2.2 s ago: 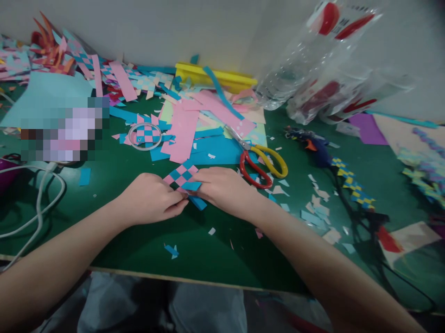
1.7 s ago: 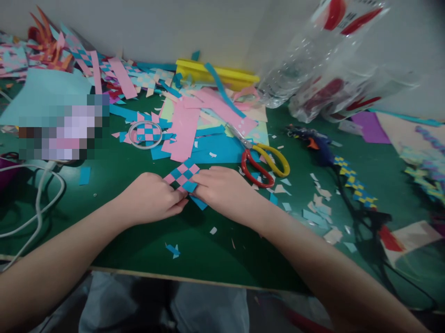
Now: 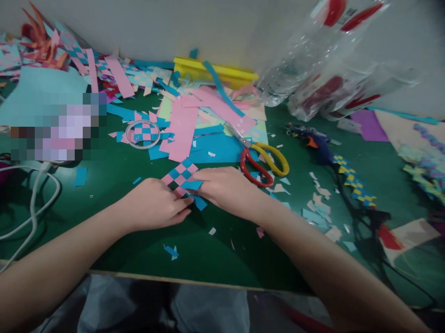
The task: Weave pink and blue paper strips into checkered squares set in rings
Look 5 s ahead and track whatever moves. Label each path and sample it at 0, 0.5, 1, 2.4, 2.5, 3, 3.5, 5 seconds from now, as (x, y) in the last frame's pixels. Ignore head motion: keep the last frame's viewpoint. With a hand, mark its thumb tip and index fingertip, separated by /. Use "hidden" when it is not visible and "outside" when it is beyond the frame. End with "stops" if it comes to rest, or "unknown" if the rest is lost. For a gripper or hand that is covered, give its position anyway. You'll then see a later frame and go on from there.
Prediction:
left hand: (187, 208)/(186, 201) (187, 209)/(182, 203) (187, 208)/(185, 202) (187, 206)/(181, 203) (187, 206)/(182, 203) (187, 207)/(182, 204) (187, 207)/(184, 204) (183, 197)/(172, 199)
right hand: (193, 191)/(189, 192) (193, 192)/(192, 193) (194, 191)/(193, 193) (189, 192)/(191, 190) (189, 192)/(191, 190) (188, 186)/(189, 185) (185, 182)/(187, 181) (204, 159)/(202, 156)

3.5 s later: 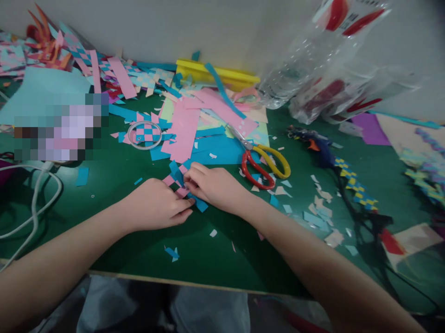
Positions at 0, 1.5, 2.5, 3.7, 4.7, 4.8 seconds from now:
left hand: (188, 208)/(185, 205) (185, 198)/(173, 200) (184, 199)/(176, 198) (172, 177)/(161, 181) (173, 178)/(164, 178) (173, 178)/(164, 177)
right hand: (186, 183)/(188, 182) (206, 160)/(204, 157) (230, 157)/(211, 140) (216, 188)/(202, 183) (208, 193)/(188, 184) (208, 192)/(189, 184)

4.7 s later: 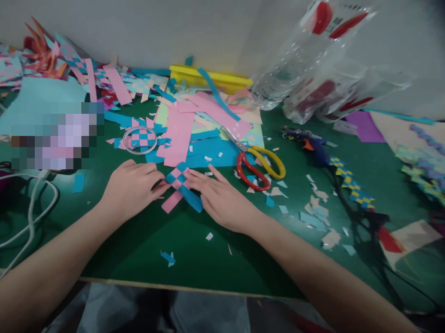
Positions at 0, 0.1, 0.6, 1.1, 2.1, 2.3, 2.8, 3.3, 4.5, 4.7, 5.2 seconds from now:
pink and blue woven paper square with loose strip ends: (179, 179) (179, 180) (181, 180) (182, 180) (183, 181) (185, 185) (185, 184) (185, 186) (171, 193) (172, 192) (173, 197)
left hand: (168, 183)/(160, 183) (168, 183)/(160, 182) (175, 192)/(182, 189) (177, 197)/(176, 196) (174, 193)/(182, 192) (165, 180)/(173, 179) (170, 181)/(175, 177) (173, 174)/(181, 168) (174, 188)/(178, 173) (178, 195)/(178, 179) (180, 203)/(187, 187)
right hand: (203, 197)/(183, 188) (203, 196)/(184, 189) (202, 197)/(186, 189) (205, 197)/(191, 195) (199, 213)/(210, 219) (198, 214)/(209, 219) (196, 203)/(196, 195) (187, 218)/(190, 192) (199, 200)/(194, 189) (193, 207)/(187, 191) (197, 197)/(188, 187)

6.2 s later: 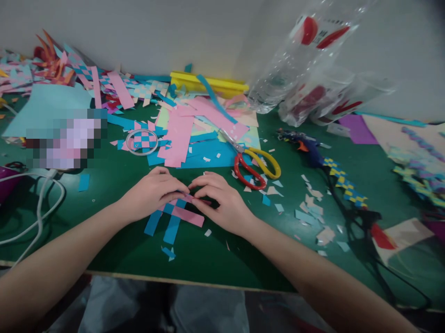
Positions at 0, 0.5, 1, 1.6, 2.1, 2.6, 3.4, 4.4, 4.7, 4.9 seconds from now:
pink and blue woven paper square with loose strip ends: (172, 203) (172, 205) (178, 188) (173, 187) (173, 186) (171, 187) (171, 187) (175, 187) (174, 185) (172, 184)
thin white tape roll: (142, 142) (142, 142) (142, 142) (142, 148) (164, 150) (160, 151) (157, 161) (171, 169) (170, 167) (141, 134)
left hand: (185, 195)/(187, 195) (185, 196)/(187, 198) (145, 162)/(149, 155) (147, 160)/(147, 161) (166, 166)/(166, 162) (168, 169)/(168, 163) (178, 175)/(174, 174) (178, 185)/(179, 189) (171, 174)/(176, 178) (157, 158)/(161, 147)
right hand: (193, 201)/(195, 204) (194, 200)/(194, 207) (202, 187)/(198, 183) (193, 204)/(185, 202) (193, 200)/(181, 186) (177, 188)/(169, 163) (183, 193)/(178, 181) (182, 186)/(183, 190) (186, 188)/(183, 195) (189, 185)/(180, 188)

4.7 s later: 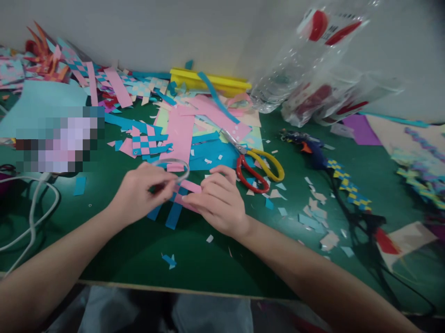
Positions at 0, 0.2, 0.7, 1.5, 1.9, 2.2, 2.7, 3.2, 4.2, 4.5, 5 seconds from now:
thin white tape roll: (170, 171) (139, 136) (162, 142) (178, 149) stops
left hand: (172, 179)/(176, 183) (156, 161)/(161, 149) (163, 169)/(169, 148) (177, 188)/(185, 187) (175, 186)/(178, 189) (178, 187)/(183, 185) (180, 200)/(183, 198) (184, 203)/(185, 198) (179, 197)/(191, 182) stops
right hand: (188, 194)/(185, 202) (190, 191)/(181, 194) (189, 187)/(185, 189) (187, 189)/(186, 184) (183, 193)/(183, 187) (187, 189)/(186, 191) (210, 223)/(201, 212) (207, 229)/(200, 216) (188, 201)/(188, 203) (187, 201)/(188, 204) (183, 213)/(191, 209)

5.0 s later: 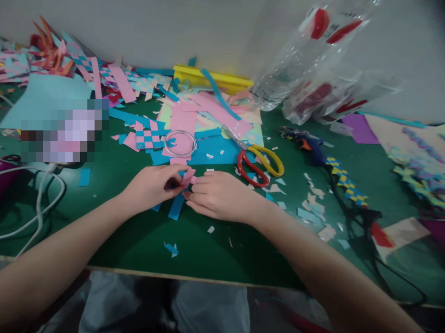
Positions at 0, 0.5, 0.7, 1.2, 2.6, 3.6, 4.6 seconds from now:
left hand: (182, 187)/(191, 172) (182, 187)/(190, 174) (182, 187)/(190, 174) (184, 187)/(191, 173) (191, 215)/(194, 202) (188, 217)/(190, 205) (186, 218)/(193, 205)
right hand: (186, 203)/(193, 201) (187, 197)/(189, 197) (189, 196)/(188, 196) (190, 201)/(192, 199) (195, 195)/(192, 198) (190, 192)/(196, 197) (191, 192)/(194, 196)

